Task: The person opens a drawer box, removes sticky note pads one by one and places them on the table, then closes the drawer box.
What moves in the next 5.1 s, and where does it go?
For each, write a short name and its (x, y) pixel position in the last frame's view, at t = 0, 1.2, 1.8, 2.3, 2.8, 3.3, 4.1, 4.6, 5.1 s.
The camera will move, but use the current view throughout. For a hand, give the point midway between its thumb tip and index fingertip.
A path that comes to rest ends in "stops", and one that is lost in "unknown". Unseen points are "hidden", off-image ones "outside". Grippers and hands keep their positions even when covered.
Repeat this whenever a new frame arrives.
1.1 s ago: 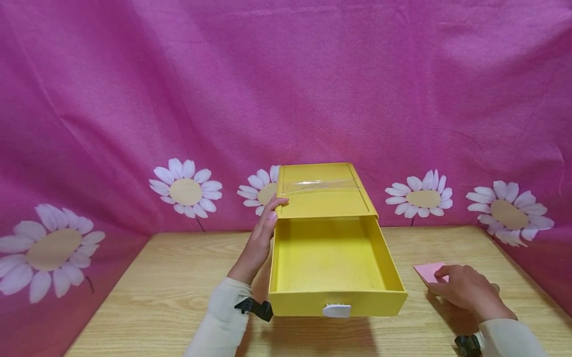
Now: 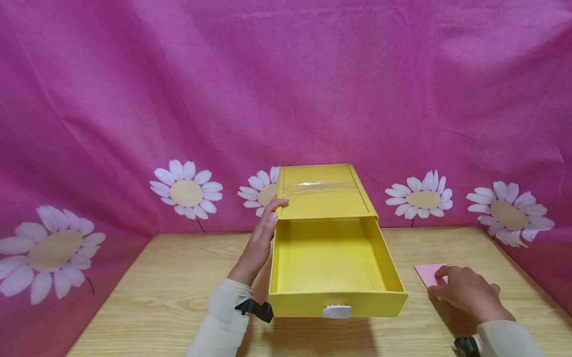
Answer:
right hand: (429, 281) (428, 261) (417, 252) (408, 249) (403, 260) (403, 274) (386, 303) (370, 310) (358, 313)

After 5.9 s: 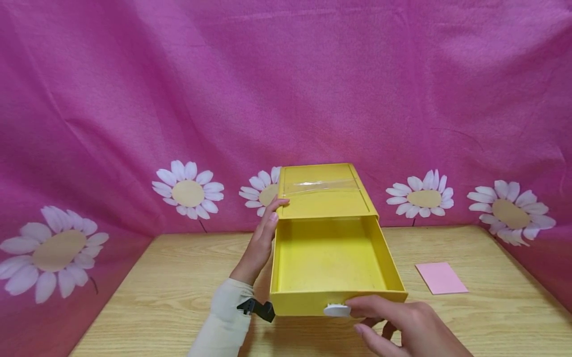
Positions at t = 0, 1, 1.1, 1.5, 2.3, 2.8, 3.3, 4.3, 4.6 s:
yellow drawer with white tab handle: (335, 273) (335, 273) (335, 272) (334, 270) (335, 267) (333, 260) (331, 254) (328, 244) (328, 242)
right hand: (350, 314) (347, 306) (347, 306) (347, 305) (348, 298) (346, 286) (343, 273) (339, 251) (337, 246)

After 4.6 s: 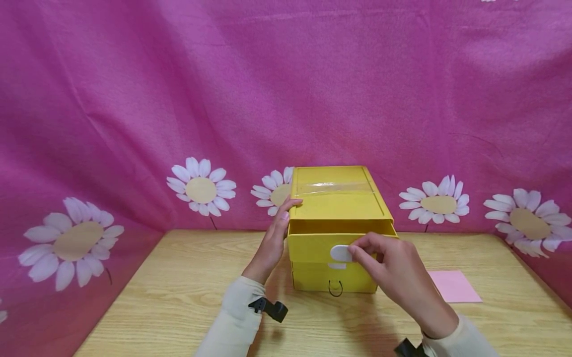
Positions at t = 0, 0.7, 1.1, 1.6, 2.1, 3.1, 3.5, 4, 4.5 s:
right hand: (350, 249) (349, 241) (349, 237) (348, 233) (347, 231) (348, 232) (347, 230) (346, 241) (346, 249)

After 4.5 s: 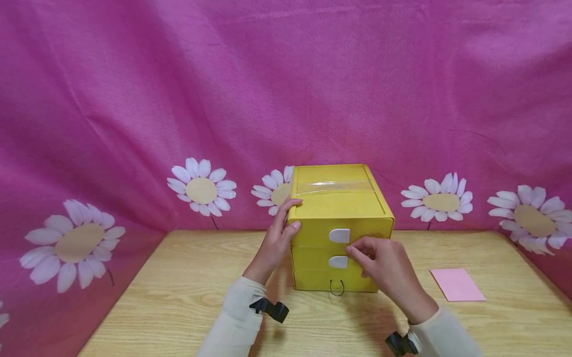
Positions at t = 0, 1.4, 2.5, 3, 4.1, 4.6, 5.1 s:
right hand: (347, 249) (346, 256) (346, 258) (347, 261) (348, 269) (349, 273) (349, 276)

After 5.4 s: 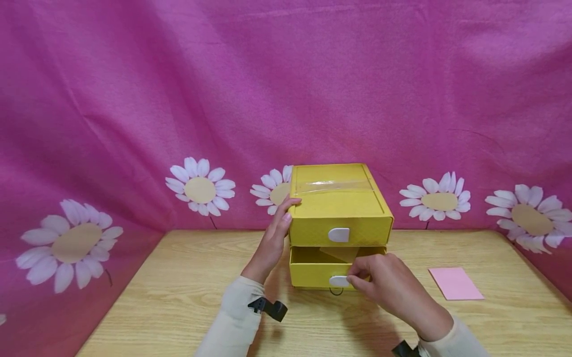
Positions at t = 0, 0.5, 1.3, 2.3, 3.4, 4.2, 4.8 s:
yellow drawer with white tab handle: (338, 270) (338, 272) (338, 275) (339, 280) (340, 288) stops
right hand: (348, 276) (349, 282) (349, 287) (350, 298) (355, 313) stops

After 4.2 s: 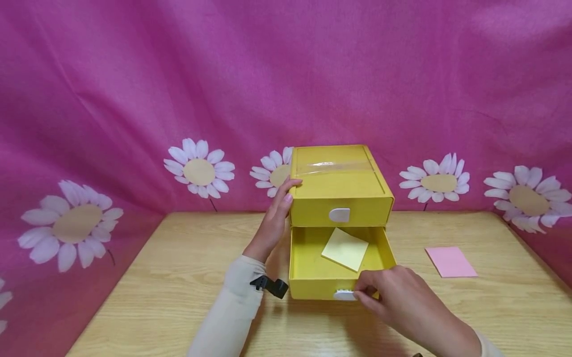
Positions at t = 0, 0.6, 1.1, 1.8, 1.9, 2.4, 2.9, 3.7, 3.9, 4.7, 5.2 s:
right hand: (355, 290) (356, 292) (357, 293) (359, 301) (360, 302) (359, 300) (359, 297) (366, 282) (368, 279) (361, 264) (353, 261)

